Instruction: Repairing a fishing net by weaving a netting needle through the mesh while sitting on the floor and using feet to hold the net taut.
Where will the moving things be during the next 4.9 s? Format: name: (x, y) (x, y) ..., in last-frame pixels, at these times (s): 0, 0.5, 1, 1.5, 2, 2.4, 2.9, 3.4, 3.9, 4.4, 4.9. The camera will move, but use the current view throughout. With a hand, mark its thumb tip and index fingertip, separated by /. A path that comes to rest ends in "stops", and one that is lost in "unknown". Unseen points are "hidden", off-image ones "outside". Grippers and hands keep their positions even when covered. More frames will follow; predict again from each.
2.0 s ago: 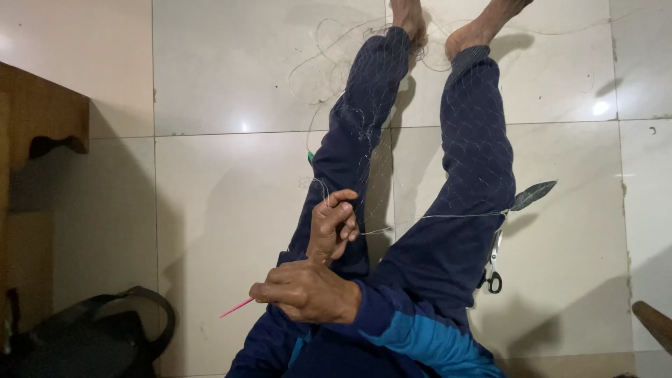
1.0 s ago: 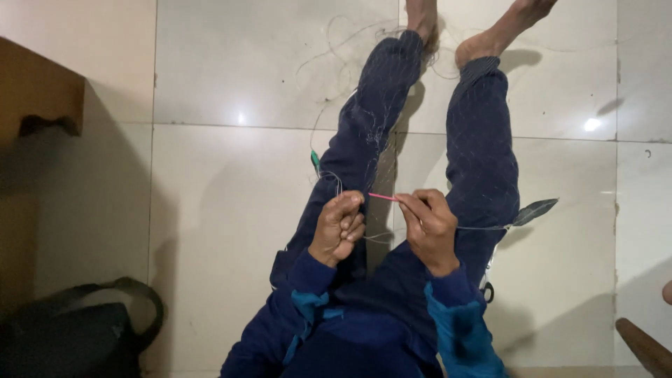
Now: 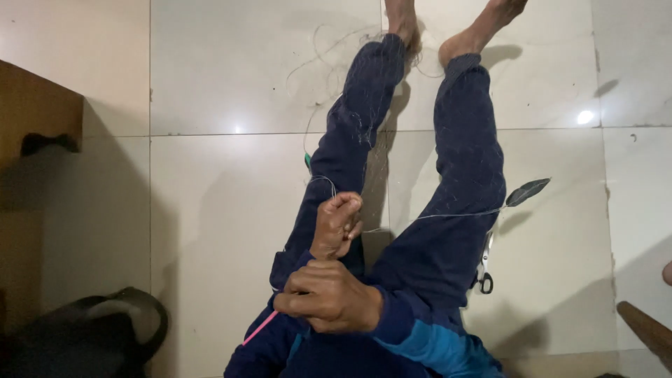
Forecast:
pink netting needle: (265, 323) (250, 303) (245, 284) (332, 204) (378, 205) (392, 200) (419, 195) (402, 186) (406, 175) (395, 191) (377, 211)
left hand: (356, 202)/(359, 203) (335, 206)/(351, 201) (324, 208)/(332, 191) (321, 197)/(334, 183) (322, 192)/(339, 183) (322, 194)/(342, 185) (356, 208)/(362, 210) (358, 209)/(352, 203) (345, 204)/(338, 197) (339, 200)/(332, 195) (346, 201)/(339, 197)
right hand: (293, 298)/(281, 306) (273, 289)/(271, 291) (265, 279)/(262, 275) (353, 218)/(332, 204) (368, 224)/(360, 205) (371, 218)/(370, 218) (387, 207)/(387, 208) (376, 199)/(374, 196) (414, 182)/(408, 168) (408, 199)/(400, 186) (388, 222)/(385, 211)

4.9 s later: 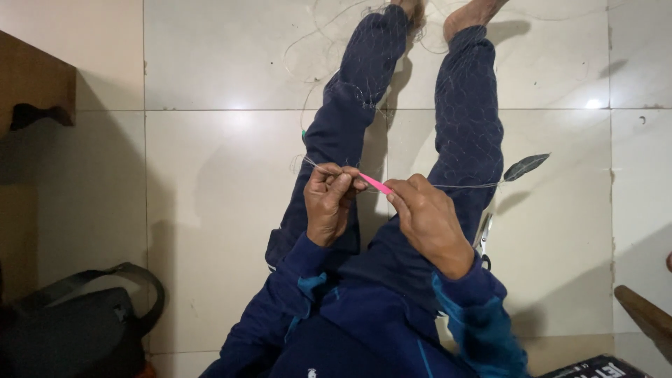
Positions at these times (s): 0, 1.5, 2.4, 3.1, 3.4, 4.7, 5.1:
pink netting needle: (378, 185) (385, 134) (325, 55) (328, 58) (356, 51) (315, 77) (241, 134)
fishing net with floats: (388, 142) (397, 163) (384, 156) (381, 156) (381, 152) (383, 172) (395, 145)
left hand: (346, 176)/(339, 172) (354, 184)/(349, 181) (338, 190)/(334, 183) (346, 177)/(350, 172) (342, 177)/(345, 174) (357, 179)/(360, 175) (360, 180)/(360, 174)
right hand: (388, 195)/(386, 185) (378, 123)/(383, 140) (331, 71)/(322, 69) (334, 73)/(324, 71) (359, 66)/(350, 67) (323, 91)/(316, 85) (267, 144)/(256, 136)

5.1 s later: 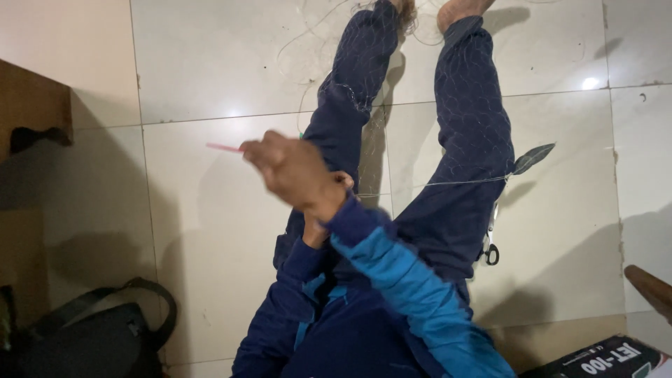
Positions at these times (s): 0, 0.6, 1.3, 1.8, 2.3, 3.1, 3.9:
pink netting needle: (229, 148) (232, 156) (311, 151) (387, 186) (360, 187) (296, 293) (268, 286)
fishing net with floats: (388, 145) (389, 142) (409, 138) (388, 146) (386, 143) (389, 146) (391, 146)
left hand: (355, 183)/(356, 177) (350, 182)/(349, 180) (355, 179)/(352, 181) (360, 189)/(362, 189) (369, 194)/(370, 188) (366, 195)/(365, 197) (356, 195)/(357, 189)
right hand: (255, 156)/(244, 148) (264, 166)/(251, 156) (328, 158)/(313, 144) (404, 186)/(395, 183) (372, 185)/(369, 171) (299, 280)/(294, 285) (287, 276)/(274, 281)

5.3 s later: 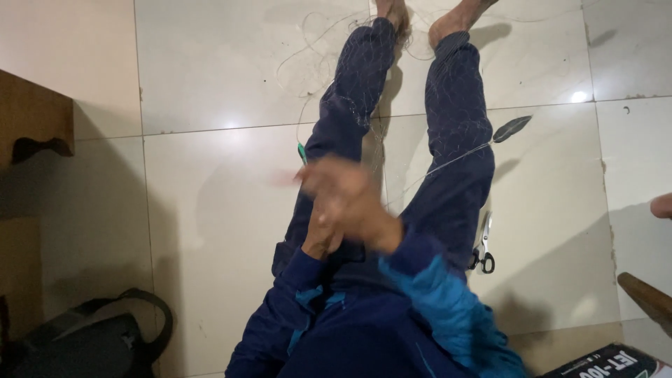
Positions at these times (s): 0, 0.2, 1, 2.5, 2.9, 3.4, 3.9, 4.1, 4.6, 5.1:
pink netting needle: (294, 176) (295, 254) (429, 208) (368, 217) (372, 224) (415, 218) (533, 266) (411, 220) (458, 201) (588, 274)
fishing net with floats: (386, 149) (386, 148) (383, 149) (387, 145) (387, 148) (387, 147) (382, 157) (381, 162) stops
left hand: (336, 194)/(334, 197) (336, 205)/(353, 195) (361, 203)/(367, 203) (347, 187)/(352, 188) (351, 191)/(356, 190) (351, 191)/(355, 190) (359, 203)/(362, 208) (359, 204)/(362, 210) (355, 204)/(360, 211) (351, 207)/(354, 216)
right hand: (311, 195)/(303, 174) (310, 248)/(291, 242) (429, 218)/(423, 215) (377, 235)/(366, 228) (375, 232)/(374, 242) (411, 227)/(401, 238) (511, 257)/(514, 243) (427, 222)/(423, 204) (464, 215)/(452, 194) (568, 277)/(579, 262)

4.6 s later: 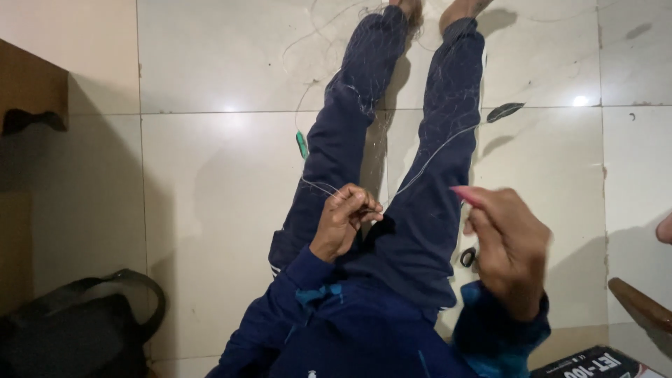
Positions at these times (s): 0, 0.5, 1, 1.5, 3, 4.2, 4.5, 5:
pink netting needle: (469, 196) (597, 275) (246, 288) (372, 195) (339, 229) (513, 27) (513, 18) (411, 158)
left hand: (361, 196)/(366, 203) (356, 199)/(358, 208) (347, 194)/(360, 208) (348, 192)/(351, 196) (358, 197)/(358, 200) (345, 190)/(349, 193) (346, 191)/(352, 196) (346, 201)/(350, 206)
right hand: (474, 211)/(463, 189) (575, 278)/(590, 262) (269, 289)/(252, 274) (390, 216)/(375, 203) (347, 222)/(347, 221) (480, 66)/(459, 53) (513, 29)/(493, 35) (429, 155)/(426, 153)

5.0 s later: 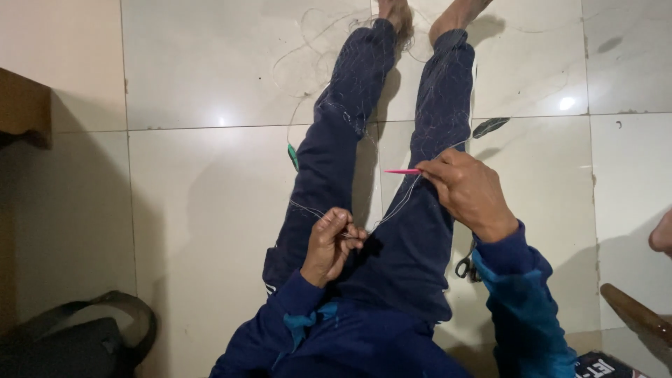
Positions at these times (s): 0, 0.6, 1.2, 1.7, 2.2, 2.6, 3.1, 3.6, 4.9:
pink netting needle: (406, 171) (372, 170) (242, 219) (220, 226) (217, 243) (217, 258) (215, 264) (215, 270) (379, 202)
fishing net with floats: (378, 163) (373, 163) (395, 176) (396, 180) (396, 182) (395, 179) (396, 178) (396, 178) (390, 175)
left hand: (342, 214)/(347, 218) (348, 213)/(353, 218) (362, 227)/(366, 231) (359, 216)/(362, 213) (351, 217)/(349, 208) (353, 210)/(356, 206) (362, 209)/(360, 202) (359, 205)/(357, 202) (366, 205)/(367, 204)
right hand: (425, 168)/(421, 165) (388, 168)/(386, 166) (266, 206)/(261, 212) (247, 217)/(242, 221) (240, 233)/(240, 239) (237, 247)/(242, 250) (241, 255)/(239, 259) (242, 259)/(236, 262) (395, 210)/(388, 198)

